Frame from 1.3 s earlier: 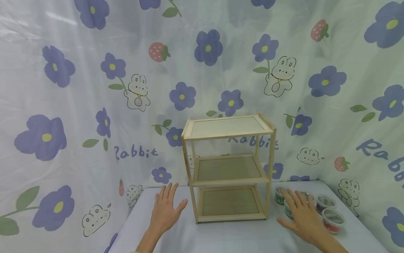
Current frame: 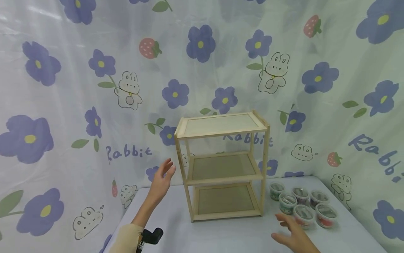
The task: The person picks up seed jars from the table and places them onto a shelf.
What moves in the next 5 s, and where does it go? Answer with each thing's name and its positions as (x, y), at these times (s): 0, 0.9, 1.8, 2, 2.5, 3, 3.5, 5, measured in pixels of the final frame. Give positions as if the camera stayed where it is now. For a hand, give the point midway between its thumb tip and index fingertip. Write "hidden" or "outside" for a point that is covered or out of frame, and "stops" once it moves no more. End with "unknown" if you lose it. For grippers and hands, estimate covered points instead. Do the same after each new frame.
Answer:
seed jar with red label: (304, 216) (304, 216) (304, 216) (304, 216) (304, 215) (304, 214) (304, 218) (299, 145)
left hand: (165, 164) (172, 150) (174, 151) stops
right hand: (269, 226) (278, 230) (303, 227) (305, 226) (301, 218) (299, 214) (297, 217) (293, 143)

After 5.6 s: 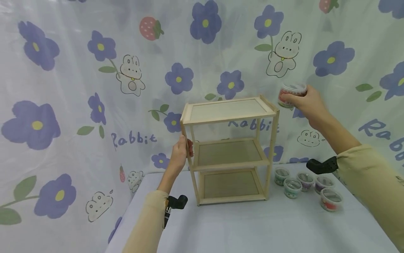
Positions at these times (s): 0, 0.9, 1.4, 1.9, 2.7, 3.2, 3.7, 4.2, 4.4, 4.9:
seed jar with red label: (291, 96) (220, 95) (202, 103) (196, 107) stops
right hand: (282, 90) (211, 92) (194, 99) (185, 104) (200, 101) (225, 92) (259, 84) (305, 97) (321, 109) (342, 133)

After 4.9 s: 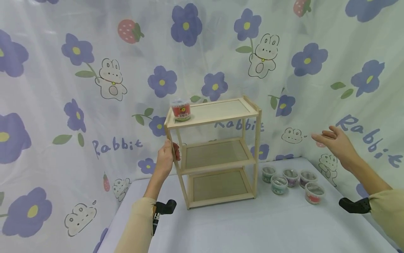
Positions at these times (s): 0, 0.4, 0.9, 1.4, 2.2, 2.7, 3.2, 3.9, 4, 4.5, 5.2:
seed jar with red label: (314, 193) (314, 193) (314, 193) (314, 193) (317, 193) (320, 186) (323, 165) (307, 129) (308, 124) (284, 106) (256, 87)
right hand: (319, 130) (322, 149) (318, 173) (314, 187) (310, 190) (315, 183) (316, 163) (303, 124) (303, 119) (277, 102) (248, 81)

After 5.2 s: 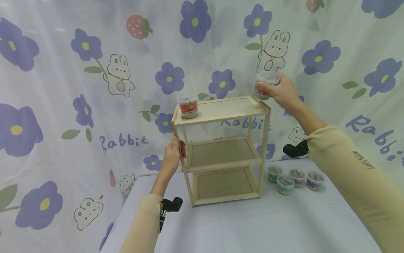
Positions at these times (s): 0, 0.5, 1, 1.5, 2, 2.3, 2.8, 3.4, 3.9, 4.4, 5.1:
seed jar with red label: (266, 85) (249, 89) (246, 94) (243, 98) stops
right hand: (258, 79) (239, 83) (237, 85) (234, 89) (236, 88) (240, 86) (257, 84) (292, 105) (310, 131) (313, 161) (309, 175)

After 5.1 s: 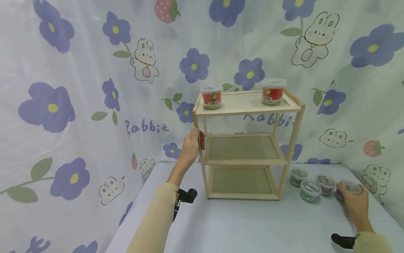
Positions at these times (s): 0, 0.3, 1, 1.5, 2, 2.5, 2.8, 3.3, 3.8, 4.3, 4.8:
seed jar with purple label: (347, 191) (347, 191) (351, 193) (354, 188) (349, 186) (336, 184) (321, 182) (295, 181) (269, 157) (236, 141) (226, 138)
right hand: (343, 185) (340, 185) (352, 188) (356, 182) (350, 179) (334, 175) (318, 175) (290, 173) (261, 149) (228, 134) (217, 132)

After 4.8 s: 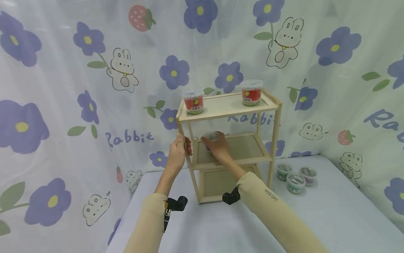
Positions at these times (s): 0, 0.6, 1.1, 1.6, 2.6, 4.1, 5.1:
right hand: (202, 135) (200, 139) (200, 140) (205, 141) (246, 166) (307, 160) (304, 171)

